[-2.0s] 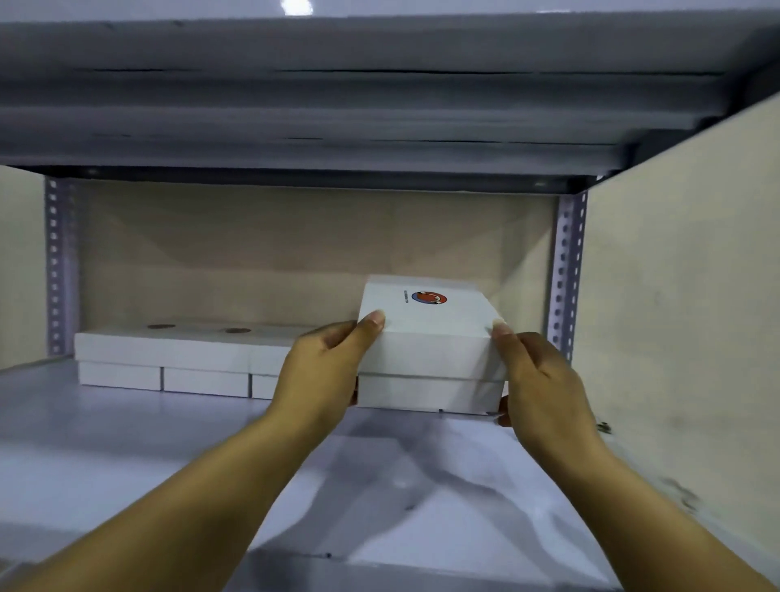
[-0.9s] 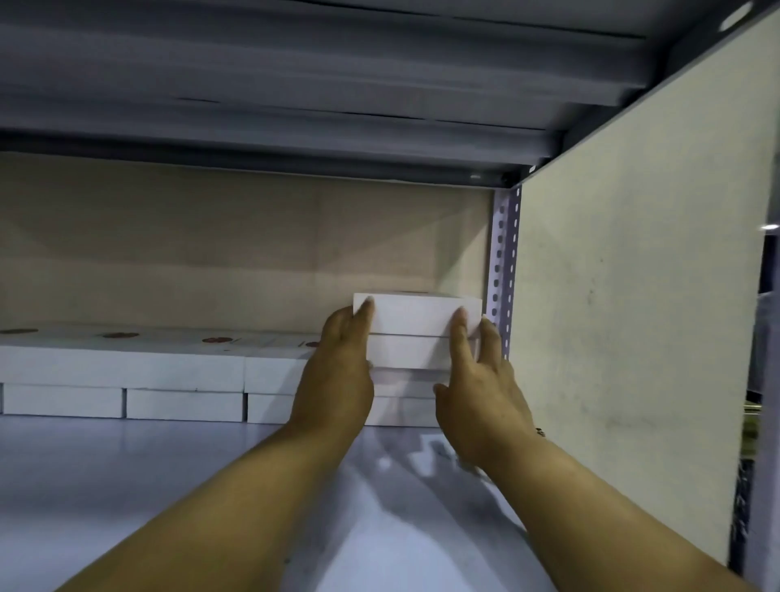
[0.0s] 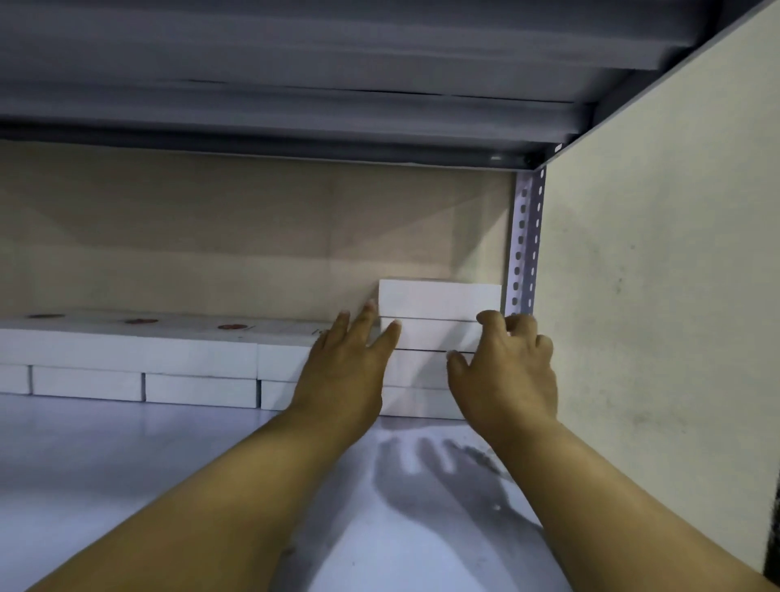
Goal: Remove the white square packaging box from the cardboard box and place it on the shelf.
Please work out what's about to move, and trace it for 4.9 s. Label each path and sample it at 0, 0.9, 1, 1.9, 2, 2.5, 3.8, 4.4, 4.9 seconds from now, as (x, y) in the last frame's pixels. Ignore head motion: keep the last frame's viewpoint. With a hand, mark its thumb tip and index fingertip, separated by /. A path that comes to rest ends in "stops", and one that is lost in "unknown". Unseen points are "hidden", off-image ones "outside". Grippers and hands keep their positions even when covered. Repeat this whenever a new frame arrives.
left hand: (359, 369)/(394, 303) outside outside unknown
right hand: (461, 347)/(484, 312) outside outside unknown

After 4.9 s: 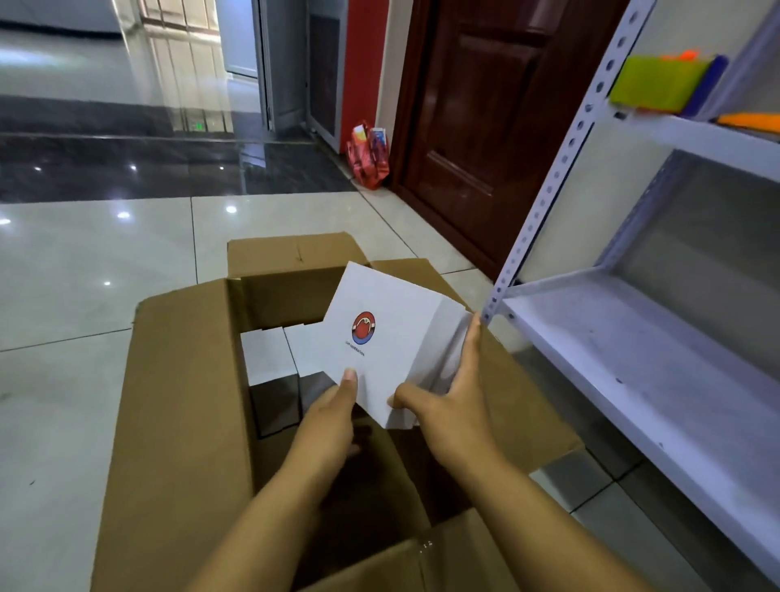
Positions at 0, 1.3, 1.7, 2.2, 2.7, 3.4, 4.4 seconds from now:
white square box with round logo: (390, 342) outside outside hidden hidden hidden hidden
left hand: (352, 367)/(365, 378) outside outside unknown
right hand: (385, 389)/(467, 310) outside unknown

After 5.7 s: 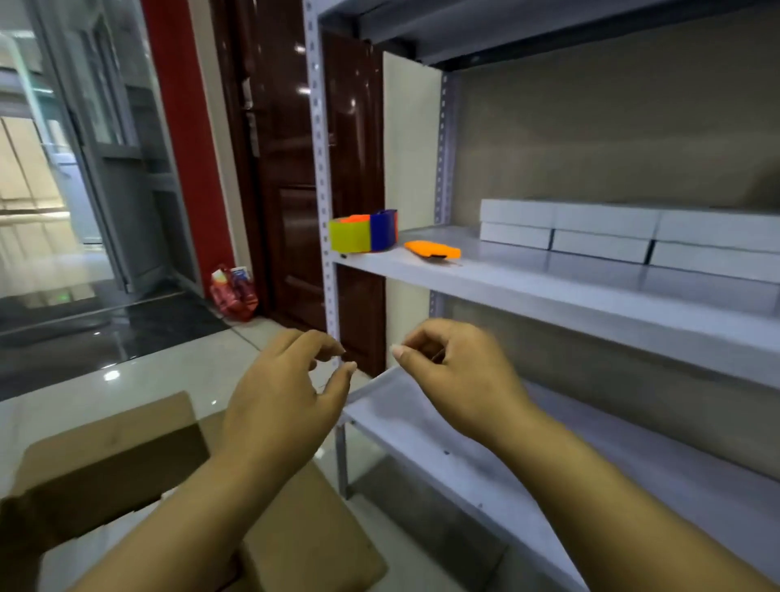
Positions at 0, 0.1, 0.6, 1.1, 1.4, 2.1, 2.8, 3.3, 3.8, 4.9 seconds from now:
white square box with round logo: hidden (118, 562) (118, 562) (118, 562) (118, 562) (109, 563) outside outside outside (245, 470)
left hand: (354, 362)/(345, 350) (300, 394)/(292, 379) (87, 547)/(77, 536) outside outside outside outside outside outside/(78, 569) (191, 467)/(215, 433)
right hand: (391, 343)/(397, 358) (345, 369)/(351, 383) (160, 486)/(167, 492) (92, 569)/(101, 574) (97, 569)/(111, 568) outside/(123, 546) outside/(127, 587) outside (139, 558)/(144, 531) (278, 486)/(330, 409)

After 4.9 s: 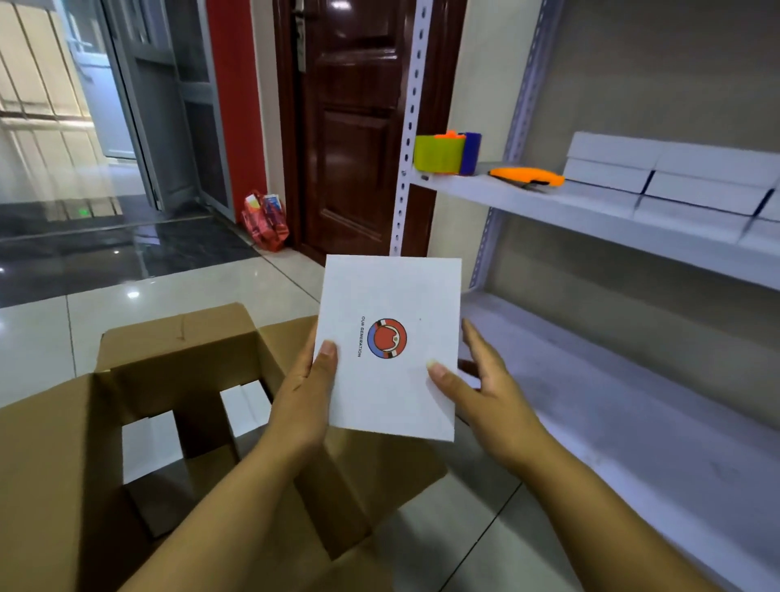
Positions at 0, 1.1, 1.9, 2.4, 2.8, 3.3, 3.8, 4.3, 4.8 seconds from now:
white square box with round logo: (390, 345) outside outside outside outside outside outside stops
left hand: (341, 337)/(346, 315) outside/(763, 80) outside outside outside outside outside (765, 189)/outside (488, 314)/(492, 308)
right hand: (433, 360)/(456, 307) outside outside outside outside outside outside outside (561, 298)/(559, 296)

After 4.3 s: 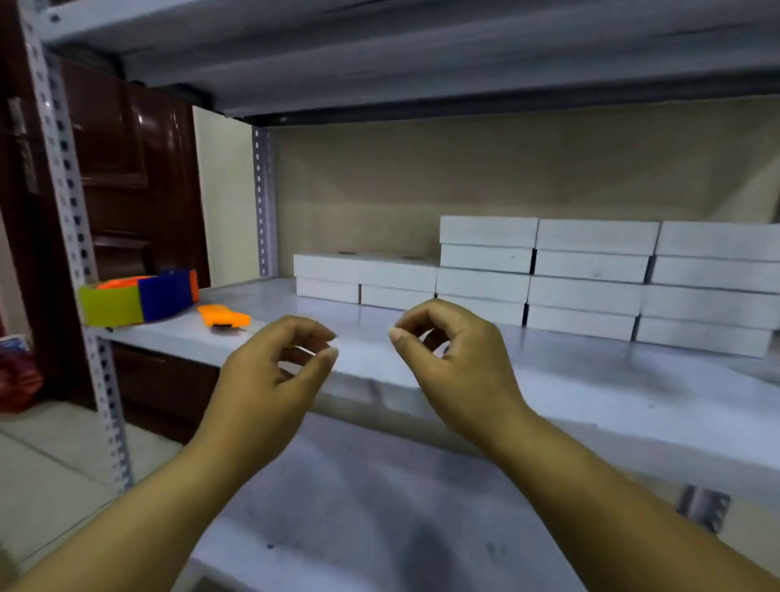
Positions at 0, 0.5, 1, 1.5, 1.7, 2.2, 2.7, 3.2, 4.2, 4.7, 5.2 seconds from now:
left hand: (334, 348)/(336, 339) (54, 582)/(58, 572) outside outside outside outside outside outside outside outside outside
right hand: (394, 330)/(393, 339) (146, 530)/(142, 529) outside outside outside outside outside outside outside outside outside/(77, 538)

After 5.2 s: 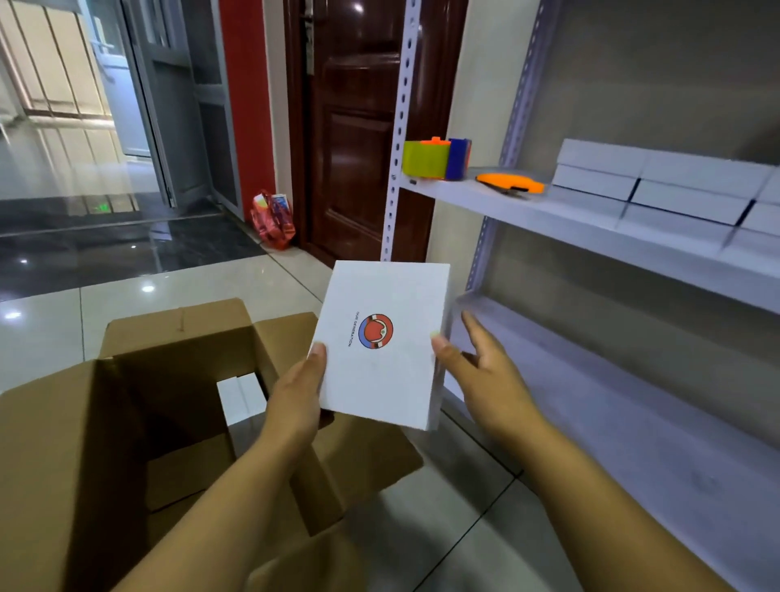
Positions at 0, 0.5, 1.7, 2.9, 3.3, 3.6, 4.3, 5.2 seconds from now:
white square box with round logo: (384, 342) (498, 242) (764, 82) (744, 102) (743, 103) (745, 99) (772, 101) (772, 101)
left hand: (323, 341)/(340, 355) (421, 250)/(435, 260) (676, 72)/(676, 96) (722, 131)/(687, 95) (706, 153)/(686, 105) (698, 159)/(685, 107) (686, 144)/(671, 134) (488, 203)/(483, 191)
right hand: (435, 334)/(456, 299) (555, 286)/(560, 241) outside/(771, 96) (757, 198)/outside (748, 198)/outside (747, 192)/outside (734, 160)/(732, 167) (570, 154)/(569, 175)

